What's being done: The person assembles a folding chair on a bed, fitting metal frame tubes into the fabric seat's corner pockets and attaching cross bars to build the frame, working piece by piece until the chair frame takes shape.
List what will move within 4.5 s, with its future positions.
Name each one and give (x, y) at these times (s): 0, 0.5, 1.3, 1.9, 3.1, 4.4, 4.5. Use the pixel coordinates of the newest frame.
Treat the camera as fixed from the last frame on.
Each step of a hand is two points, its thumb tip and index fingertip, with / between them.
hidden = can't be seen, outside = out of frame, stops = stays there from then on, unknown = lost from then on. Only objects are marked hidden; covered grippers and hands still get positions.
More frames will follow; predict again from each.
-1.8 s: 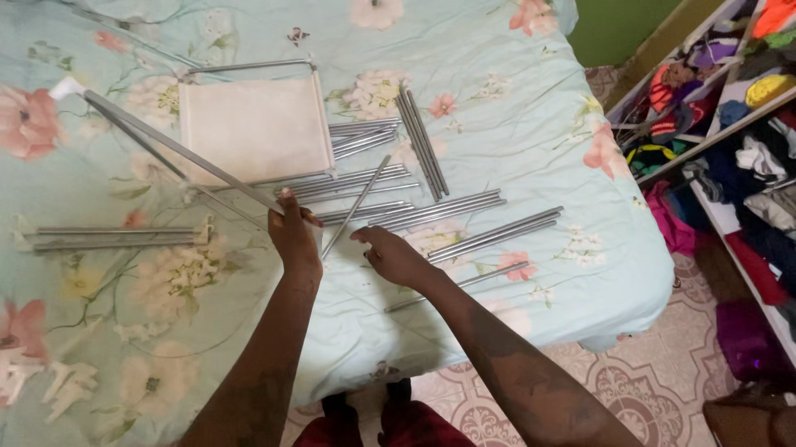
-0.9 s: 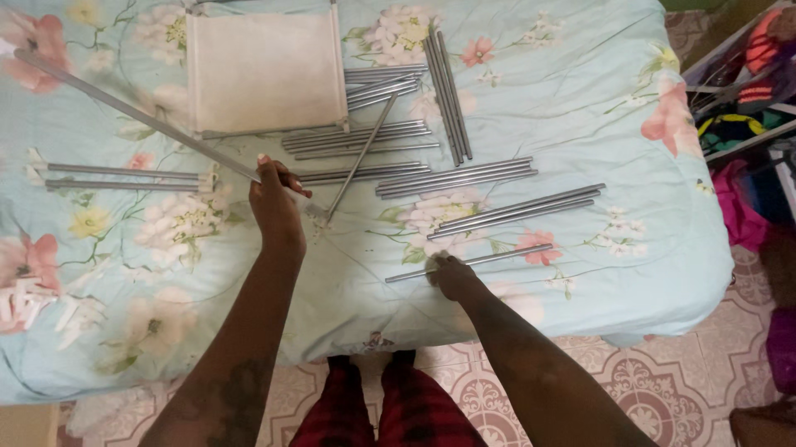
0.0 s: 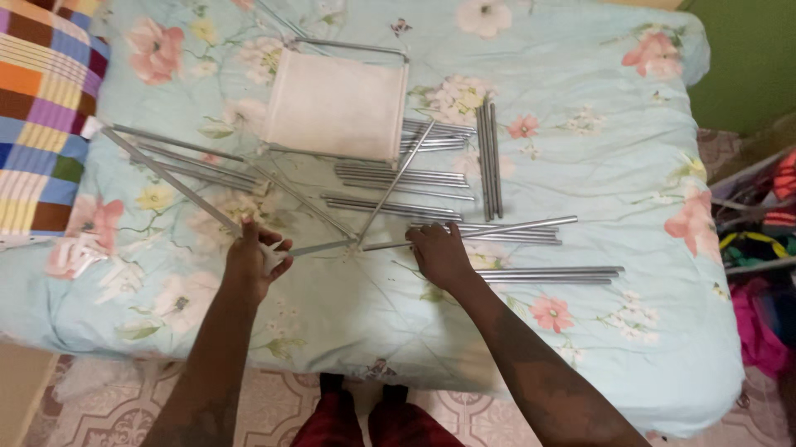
metal tube frame with white corner connectors: (236, 199) (206, 106) (305, 59) (295, 60) (290, 34) (271, 55) (278, 67)
silver metal tube: (473, 232) (330, 172) (374, 174) (373, 143) (388, 156) (360, 139) (366, 145)
left hand: (246, 218)/(266, 236) (202, 182)/(227, 209) (269, 100)/(278, 139) (262, 81)/(271, 120) (262, 89)/(277, 133) stops
right hand: (417, 249)/(409, 241) (303, 212)/(299, 201) (325, 174)/(333, 179) (327, 152)/(338, 153) (314, 165)/(341, 174) (305, 168)/(318, 158) (303, 170)/(320, 164)

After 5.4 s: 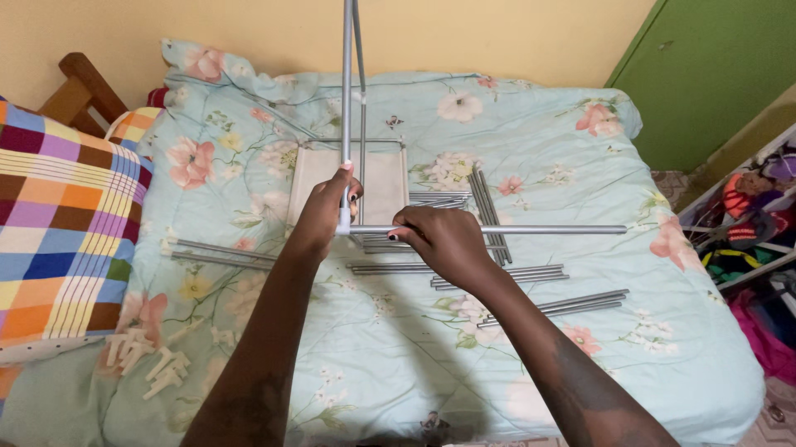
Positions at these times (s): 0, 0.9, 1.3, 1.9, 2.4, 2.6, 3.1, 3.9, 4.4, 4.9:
metal tube frame with white corner connectors: (354, 130) (359, 145) (341, 116) (339, 116) (340, 115) (326, 132) (341, 131) (340, 124) (334, 148) (310, 209)
silver metal tube: (488, 230) (504, 195) (476, 222) (490, 210) (492, 213) (486, 180) (481, 221) (486, 200) (531, 184) (473, 122)
left hand: (345, 164)/(351, 199) (332, 156)/(339, 188) (337, 155)/(335, 184) (306, 155)/(328, 197) (322, 166)/(338, 209) (312, 168)/(333, 206) (318, 172)/(326, 214) (319, 168)/(335, 207) (349, 225)/(374, 248) (216, 220)/(258, 194)
right hand: (390, 232)/(401, 230) (390, 217)/(404, 211) (380, 222)/(395, 226) (381, 228)/(396, 223) (387, 230)/(401, 228) (386, 227)/(398, 213) (375, 233)/(396, 245) (383, 213)/(406, 223) (313, 172)/(306, 182) (336, 216)/(340, 215)

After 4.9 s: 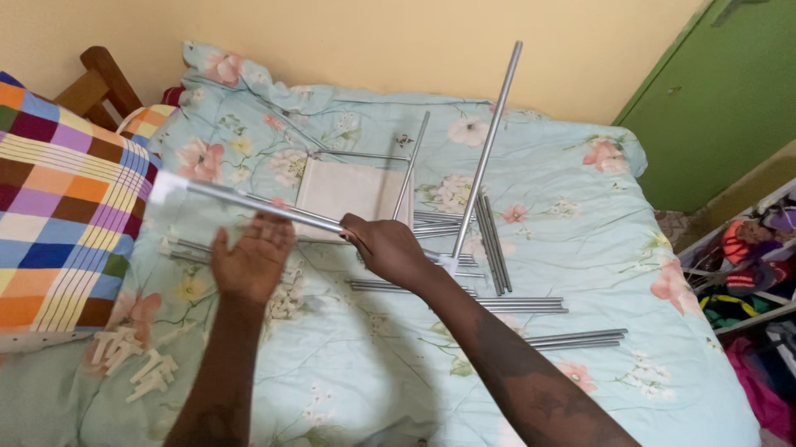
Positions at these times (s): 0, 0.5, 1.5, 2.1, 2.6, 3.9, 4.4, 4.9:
metal tube frame with white corner connectors: (317, 223) (344, 232) (347, 239) (360, 250) (347, 254) (328, 260) (293, 249) (312, 210)
silver metal tube: (488, 151) (527, 139) (477, 269) (474, 306) (473, 305) (464, 300) (376, 342) (443, 299)
silver metal tube: (555, 337) (555, 337) (555, 337) (555, 337) (555, 337) (521, 290) (393, 272) (367, 269)
left hand: (222, 225)/(266, 203) (241, 246)/(244, 256) (343, 263)/(347, 261) (345, 278)/(351, 271) (314, 285)/(327, 298) (282, 288)/(294, 315) (290, 256)/(292, 285) (276, 231)/(279, 266)
right hand: (343, 233)/(347, 232) (403, 282)/(401, 275) (351, 311)/(350, 292) (459, 391)/(460, 370) (492, 356)/(486, 340) (445, 300)/(442, 292) (338, 291)/(325, 281) (307, 285)/(297, 270)

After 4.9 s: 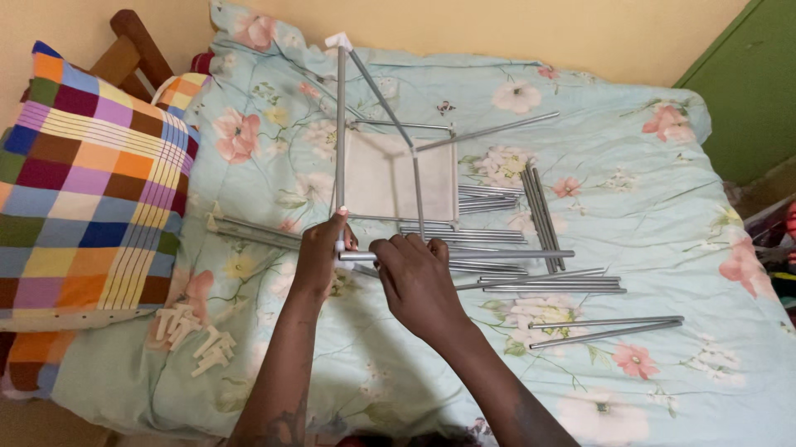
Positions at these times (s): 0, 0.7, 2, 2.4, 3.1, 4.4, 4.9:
metal tube frame with white corner connectors: (377, 186) (391, 167) (354, 158) (371, 147) (369, 168) (359, 148) (354, 160)
silver metal tube: (520, 281) (538, 250) (455, 249) (453, 249) (460, 274) (453, 257) (490, 243)
silver metal tube: (460, 255) (558, 221) (509, 202) (512, 232) (513, 219) (508, 201) (526, 153)
left hand: (341, 209)/(344, 245) (360, 191)/(367, 226) (353, 178)/(360, 216) (367, 182)/(370, 222) (354, 181)/(355, 212) (348, 167)/(347, 198) (345, 165)/(351, 191)
right hand: (383, 268)/(372, 251) (409, 249)/(409, 234) (439, 224)/(448, 208) (441, 237)/(445, 239) (458, 229)/(470, 218) (420, 216)/(443, 211) (407, 211)/(417, 195)

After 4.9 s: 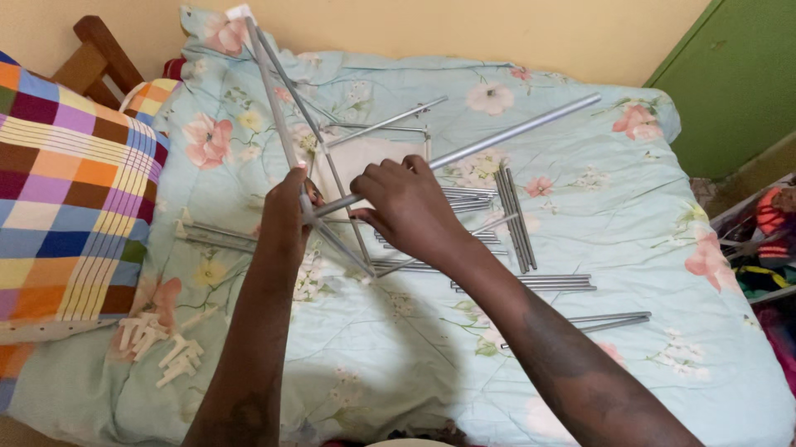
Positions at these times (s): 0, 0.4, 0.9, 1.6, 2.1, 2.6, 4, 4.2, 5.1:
metal tube frame with white corner connectors: (308, 164) (336, 167) (329, 132) (336, 131) (326, 160) (331, 119) (318, 121) (326, 147) (362, 160)
silver metal tube: (448, 245) (459, 262) hidden hidden (448, 254) hidden (410, 235) (426, 262) (461, 239)
silver metal tube: (458, 155) (488, 196) (482, 211) (474, 227) (480, 164) (474, 219) (467, 203) (473, 196) (520, 243)
left hand: (300, 169)/(307, 196) (327, 185)/(330, 219) (327, 169)/(332, 209) (338, 167)/(338, 208) (330, 163)/(341, 195) (336, 162)/(335, 204) (319, 161)/(324, 195) (318, 163)/(322, 199) (373, 223)/(382, 253)
right hand: (352, 215)/(362, 199) (349, 232)/(378, 232) (360, 223)/(380, 215) (369, 227)/(378, 232) (370, 213)/(374, 196) (359, 224)/(373, 224) (388, 219)/(404, 209) (386, 211)/(397, 203) (370, 127)/(347, 149)

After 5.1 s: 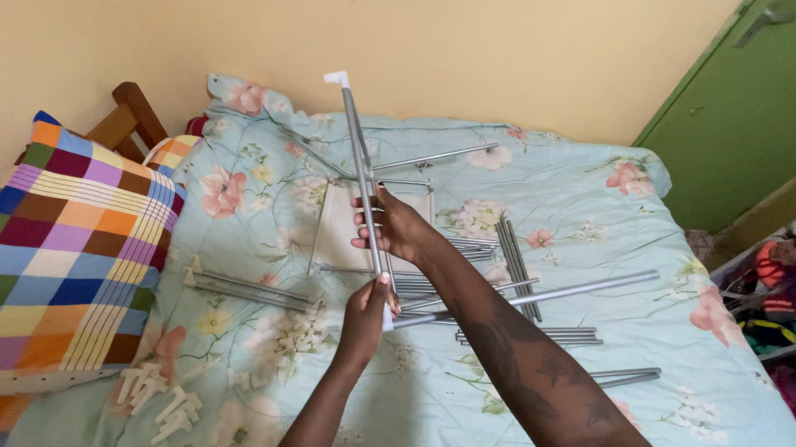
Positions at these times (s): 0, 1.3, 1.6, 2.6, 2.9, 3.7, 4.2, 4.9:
metal tube frame with white corner connectors: (373, 217) (372, 250) (364, 235) (376, 235) (396, 244) (390, 257) (384, 250) (367, 244)
silver metal tube: (468, 294) (428, 171) (438, 153) (430, 175) (446, 202) (439, 218) (434, 214) (443, 221)
silver metal tube: (525, 299) (544, 219) (538, 252) (500, 275) (508, 298) (502, 307) (497, 300) (479, 346)
silver metal tube: (587, 387) (587, 387) (587, 387) (587, 387) (587, 387) (591, 394) (546, 399) (535, 261)
left hand: (382, 277)/(391, 307) (313, 242)/(317, 256) (322, 242)/(331, 258) (395, 275)/(401, 289) (405, 284)/(409, 298) (379, 283)/(381, 297) (368, 265)/(375, 283) (348, 240)/(358, 261)
right hand: (381, 187)/(360, 207) (426, 291)/(428, 296) (418, 303)/(413, 298) (485, 424)/(477, 408) (521, 429)/(512, 415) (533, 425)/(529, 424) (525, 411)/(509, 399) (423, 292)/(412, 276)

